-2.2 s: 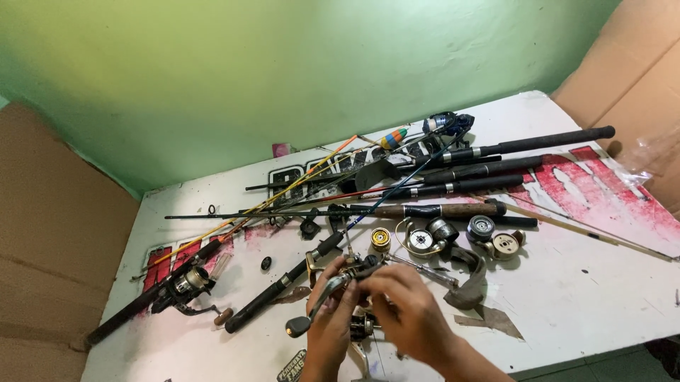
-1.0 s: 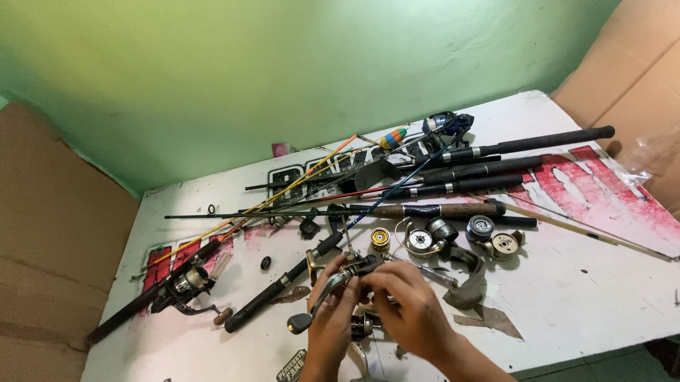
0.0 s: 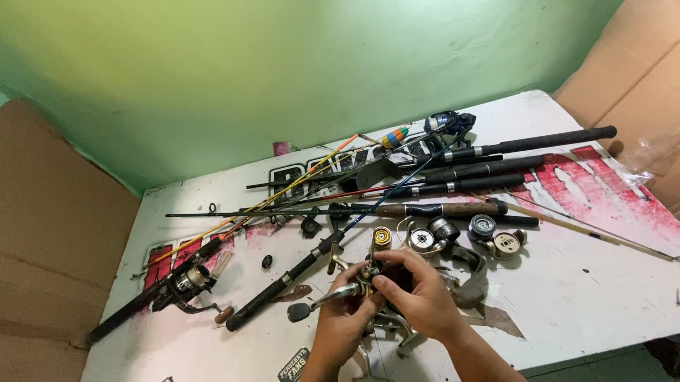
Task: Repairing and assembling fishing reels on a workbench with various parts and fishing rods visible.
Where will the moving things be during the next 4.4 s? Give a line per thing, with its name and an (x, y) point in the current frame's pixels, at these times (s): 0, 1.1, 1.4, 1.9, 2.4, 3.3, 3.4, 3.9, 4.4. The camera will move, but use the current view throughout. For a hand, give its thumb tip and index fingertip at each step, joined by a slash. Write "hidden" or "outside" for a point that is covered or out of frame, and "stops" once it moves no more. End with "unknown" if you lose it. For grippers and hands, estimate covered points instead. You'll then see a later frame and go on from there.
metal fishing reel body with crank handle: (361, 282) (363, 285) (360, 280) (356, 280) (356, 282) (361, 283) (358, 282) (360, 278) (369, 252)
small rolled piece of dark sandpaper: (389, 272) (388, 280) (377, 271) (370, 273) (372, 274) (379, 271) (374, 274) (373, 270) (387, 251)
left hand: (380, 296)/(369, 265) (369, 289)/(368, 271) (368, 288)/(368, 269) (366, 288)/(366, 270) (365, 289)/(365, 269) (367, 291)/(364, 271) (366, 288)/(365, 270) (366, 285)/(364, 266) (377, 259)/(378, 240)
right hand: (378, 283)/(372, 260) (385, 293)/(381, 281) (381, 295)/(373, 282) (376, 296)/(366, 285) (377, 294)/(369, 285) (383, 289)/(376, 277) (379, 292)/(371, 280) (378, 287)/(372, 278) (388, 267)/(385, 260)

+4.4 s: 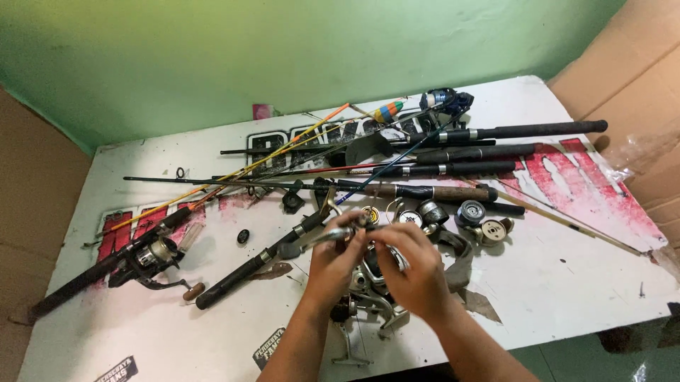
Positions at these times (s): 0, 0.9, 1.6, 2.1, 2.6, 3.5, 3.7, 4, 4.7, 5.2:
metal fishing reel body with crank handle: (355, 227) (340, 219) (333, 193) (331, 194) (329, 201) (335, 202) (336, 203) (340, 215) (338, 227) (344, 227)
small rolled piece of dark sandpaper: (375, 228) (352, 207) (350, 171) (353, 179) (347, 181) (360, 182) (361, 181) (360, 205) (361, 210) (371, 211)
left hand: (364, 235)/(364, 216) (342, 223)/(340, 212) (338, 191)/(338, 183) (333, 195)/(333, 186) (325, 201)/(327, 190) (321, 199)/(334, 191) (319, 196)/(339, 190) (326, 208)/(345, 200) (320, 220)/(346, 217) (336, 224)/(344, 208)
right hand: (376, 244)/(373, 237) (363, 207)/(350, 204) (362, 188)/(349, 176) (363, 187)/(352, 177) (355, 191)/(348, 186) (369, 188)/(362, 184) (372, 191)/(361, 185) (368, 218)/(360, 212) (365, 235)/(360, 220) (379, 232)/(372, 215)

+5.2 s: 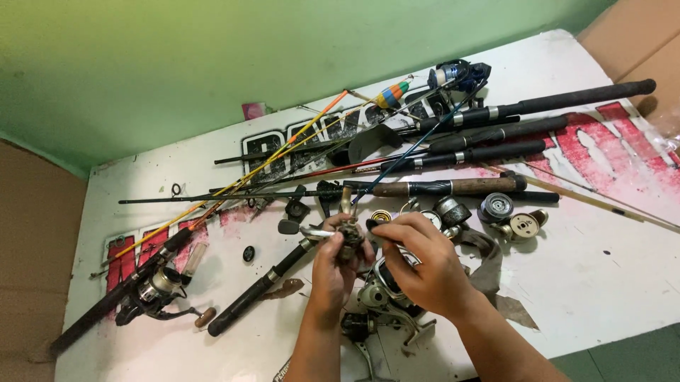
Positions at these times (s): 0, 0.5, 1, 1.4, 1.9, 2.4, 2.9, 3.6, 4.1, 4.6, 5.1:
metal fishing reel body with crank handle: (348, 237) (352, 233) (365, 228) (365, 223) stops
small rolled piece of dark sandpaper: (374, 225) (368, 229) (380, 221) (387, 221) (385, 223) (390, 233) (379, 235) (381, 234) (381, 231) (391, 217) (392, 217)
left hand: (339, 235)/(347, 214) (343, 236)/(348, 216) (365, 239)/(347, 196) (369, 241)/(333, 192) (369, 243)/(348, 227) (367, 237)/(334, 202) (362, 236)/(356, 209) (362, 233)/(352, 208) (360, 233)/(353, 208) (359, 231)/(357, 204) (361, 231)/(359, 197)
right hand: (386, 249)/(375, 231) (382, 242)/(368, 235) (388, 242)/(379, 226) (395, 243)/(385, 229) (394, 247)/(384, 231) (387, 240)/(386, 236) (384, 245)/(379, 244) (385, 250)/(378, 243) (382, 243)/(393, 257) (390, 239)/(382, 235) (392, 242)/(387, 234)

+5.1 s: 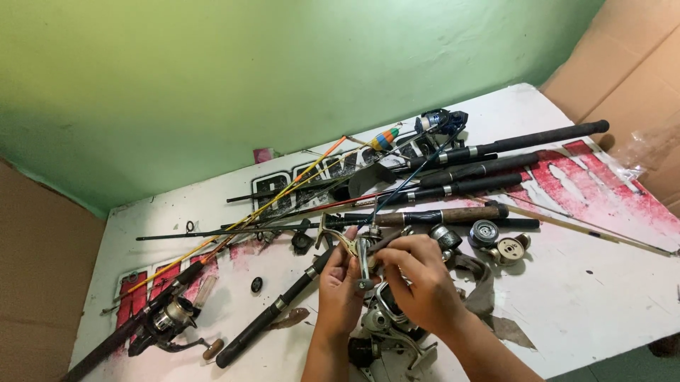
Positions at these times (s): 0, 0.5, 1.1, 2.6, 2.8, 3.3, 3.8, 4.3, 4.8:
metal fishing reel body with crank handle: (361, 249) (361, 251) (362, 253) (350, 285) stops
small rolled piece of dark sandpaper: (384, 243) (381, 248) (381, 252) (374, 279) (374, 276) (375, 279) (374, 285) (373, 286) (379, 284)
left hand: (357, 259)/(355, 229) (349, 259)/(339, 234) (360, 263)/(362, 234) (355, 295)/(347, 262) (355, 294)/(350, 262) (357, 297)/(349, 264) (356, 298)/(352, 267) (353, 298)/(349, 267) (346, 297)/(347, 266)
right hand: (385, 266)/(380, 258) (379, 264)/(378, 265) (386, 273)/(380, 264) (379, 299)/(373, 295) (381, 301)/(375, 291) (378, 298)/(375, 297) (380, 301)/(372, 304) (378, 307)/(369, 304) (382, 308)/(377, 303)

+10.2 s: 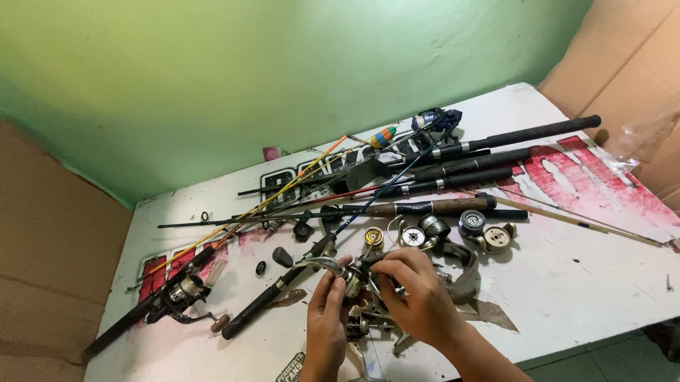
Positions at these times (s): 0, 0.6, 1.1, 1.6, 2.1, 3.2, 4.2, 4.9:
metal fishing reel body with crank handle: (347, 277) (347, 290) (343, 285) (345, 280) (344, 279) (344, 281) (347, 282) (344, 307)
small rolled piece of dark sandpaper: (374, 260) (397, 272) (396, 273) (374, 270) (373, 262) (364, 272) (370, 264) (371, 273)
left hand: (339, 281)/(352, 258) (334, 286)/(354, 270) (336, 283)/(340, 267) (338, 282)/(346, 267) (337, 281)/(345, 266) (337, 284)/(347, 267) (337, 286)/(348, 268) (351, 300)/(350, 282)
right hand: (380, 281)/(374, 272) (382, 274)/(379, 251) (384, 278)/(384, 267) (374, 294)/(367, 255) (368, 288)/(365, 277) (364, 298)/(358, 293) (373, 286)/(367, 280) (381, 287)/(372, 282)

